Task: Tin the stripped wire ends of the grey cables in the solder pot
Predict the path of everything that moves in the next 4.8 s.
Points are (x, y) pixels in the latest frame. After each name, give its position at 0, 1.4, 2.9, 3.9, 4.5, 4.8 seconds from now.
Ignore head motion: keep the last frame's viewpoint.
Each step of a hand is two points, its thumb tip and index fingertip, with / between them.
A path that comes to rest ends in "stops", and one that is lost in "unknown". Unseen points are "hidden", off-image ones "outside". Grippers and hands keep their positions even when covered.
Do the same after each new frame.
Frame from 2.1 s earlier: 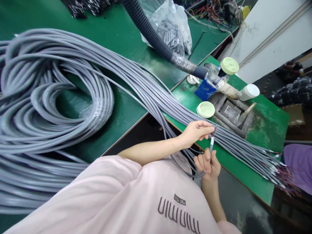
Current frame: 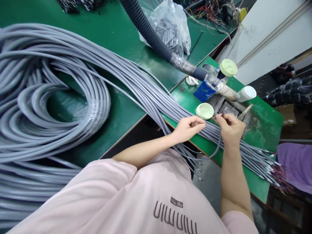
grey cable with stripped wire ends: (218, 144) (233, 141) hidden hidden hidden hidden
left hand: (207, 125)/(205, 125) (194, 120)/(195, 120) (209, 139)/(209, 137) (215, 147)/(212, 146) (213, 147)/(209, 144) (214, 136)/(206, 134)
right hand: (218, 116)/(218, 120) (234, 113)/(236, 116) (245, 209)/(239, 210) (203, 165)/(196, 160) (203, 157)/(196, 162) (199, 153)/(193, 158)

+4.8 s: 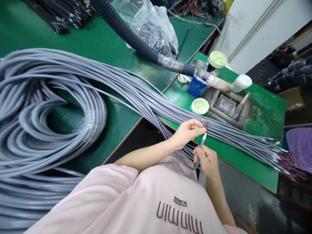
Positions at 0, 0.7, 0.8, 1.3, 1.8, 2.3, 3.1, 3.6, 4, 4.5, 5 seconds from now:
grey cable with stripped wire ends: (201, 146) (200, 143) (200, 143) (202, 157) (202, 158) (206, 152) (222, 133) (232, 132) (238, 133) stops
left hand: (208, 129)/(201, 129) (207, 128)/(202, 126) (207, 129)/(202, 126) (209, 144)/(210, 142) (213, 148)/(211, 147) (209, 133)/(206, 136) (195, 126)/(195, 123) stops
right hand: (198, 148)/(193, 154) (196, 146)/(192, 153) (195, 146)/(192, 153) (204, 146)/(199, 160) (215, 140)/(211, 147) (209, 136)/(208, 136) (206, 104)/(206, 107) (218, 101)/(218, 103) (231, 104)/(232, 105) stops

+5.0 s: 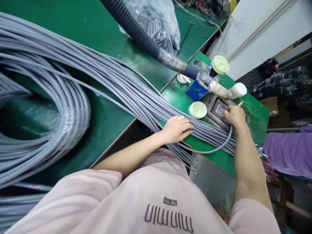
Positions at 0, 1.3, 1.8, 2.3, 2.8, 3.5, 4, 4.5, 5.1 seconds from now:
grey cable with stripped wire ends: (229, 137) (209, 152) (203, 148) (198, 159) (194, 171) (193, 164) (192, 156) (199, 160) (196, 154)
left hand: (193, 131)/(193, 129) (206, 128)/(202, 132) (208, 141)/(207, 137) (207, 149)/(207, 153) (202, 162)/(200, 169) (201, 151)/(198, 160) (198, 139)/(197, 145) (207, 151)/(205, 151) (200, 140)/(201, 143)
right hand: (225, 111)/(226, 111) (234, 130)/(237, 123) (202, 144)/(198, 149) (214, 148)/(207, 146) (218, 148)/(214, 150) (212, 143)/(214, 144) (213, 146)/(214, 145) (205, 137)/(205, 138) (211, 137)/(208, 133)

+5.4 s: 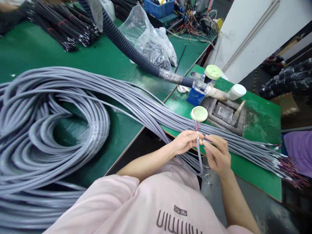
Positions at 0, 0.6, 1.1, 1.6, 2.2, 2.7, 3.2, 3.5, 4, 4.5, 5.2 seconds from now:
grey cable with stripped wire ends: (199, 151) (250, 130) (242, 116) (234, 115) (266, 113) (258, 110) (267, 114) (246, 151) (214, 166) (216, 171) (214, 169)
left hand: (198, 134)/(203, 137) (195, 129)/(196, 125) (206, 173)/(214, 172) (202, 151)/(208, 148) (202, 150)/(207, 148) (202, 150)/(207, 148) (204, 163)/(211, 160) (211, 157)/(220, 154) (217, 153)/(216, 154) (221, 163)/(219, 162) (220, 158)/(215, 152)
right hand: (207, 149)/(203, 142) (229, 117)/(223, 113) (214, 103)/(210, 104) (209, 104)/(205, 105) (244, 106)/(238, 107) (242, 106)/(238, 106) (250, 107)/(246, 107) (234, 141)/(234, 133) (216, 167)/(213, 161) (211, 170)/(208, 168) (211, 169)/(206, 166)

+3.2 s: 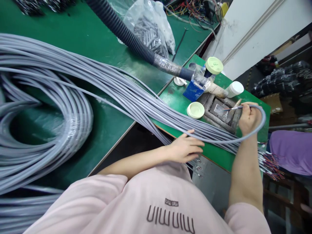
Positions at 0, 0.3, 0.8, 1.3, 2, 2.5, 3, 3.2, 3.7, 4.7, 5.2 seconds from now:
grey cable with stripped wire ends: (263, 115) (243, 153) (209, 165) (210, 169) (208, 167) (207, 166) (215, 166) (221, 163) (224, 161) (231, 135) (234, 134)
left hand: (199, 161)/(206, 159) (208, 160)/(217, 155) (214, 154)/(212, 154) (217, 164)/(214, 162) (216, 158)/(210, 151) (212, 150)/(206, 147) (218, 149)/(211, 146) (223, 145)/(216, 142) (227, 144)/(221, 143) (207, 145)/(206, 145) (207, 145)/(207, 145)
right hand: (247, 107)/(243, 106) (231, 142)/(233, 135) (209, 165)/(208, 159) (205, 168)/(202, 166) (204, 166)/(200, 163) (202, 162)/(203, 154) (215, 147)/(213, 143) (223, 143)/(220, 143) (227, 139)/(223, 140) (225, 111)/(225, 112) (225, 110)/(227, 112)

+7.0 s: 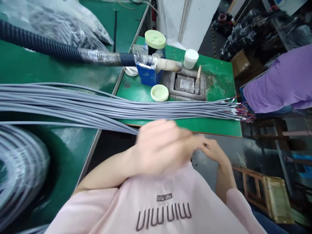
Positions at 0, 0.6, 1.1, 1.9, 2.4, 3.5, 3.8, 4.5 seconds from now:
grey cable with stripped wire ends: hidden hidden (206, 130) (187, 139) (190, 139) (184, 136) (184, 136) (180, 133)
left hand: (184, 142)/(187, 135) (192, 124)/(192, 118) (197, 134)/(193, 134) (188, 131)/(185, 133) (183, 124)/(180, 124) (178, 117)/(178, 115) (179, 119)/(177, 119) (178, 118)/(176, 116)
right hand: (197, 145)/(194, 141) (185, 144)/(182, 142) (209, 129)/(203, 128) (187, 140)/(186, 147) (188, 137)/(185, 141) (184, 135)/(182, 140) (184, 134)/(182, 139) (179, 136)/(179, 139)

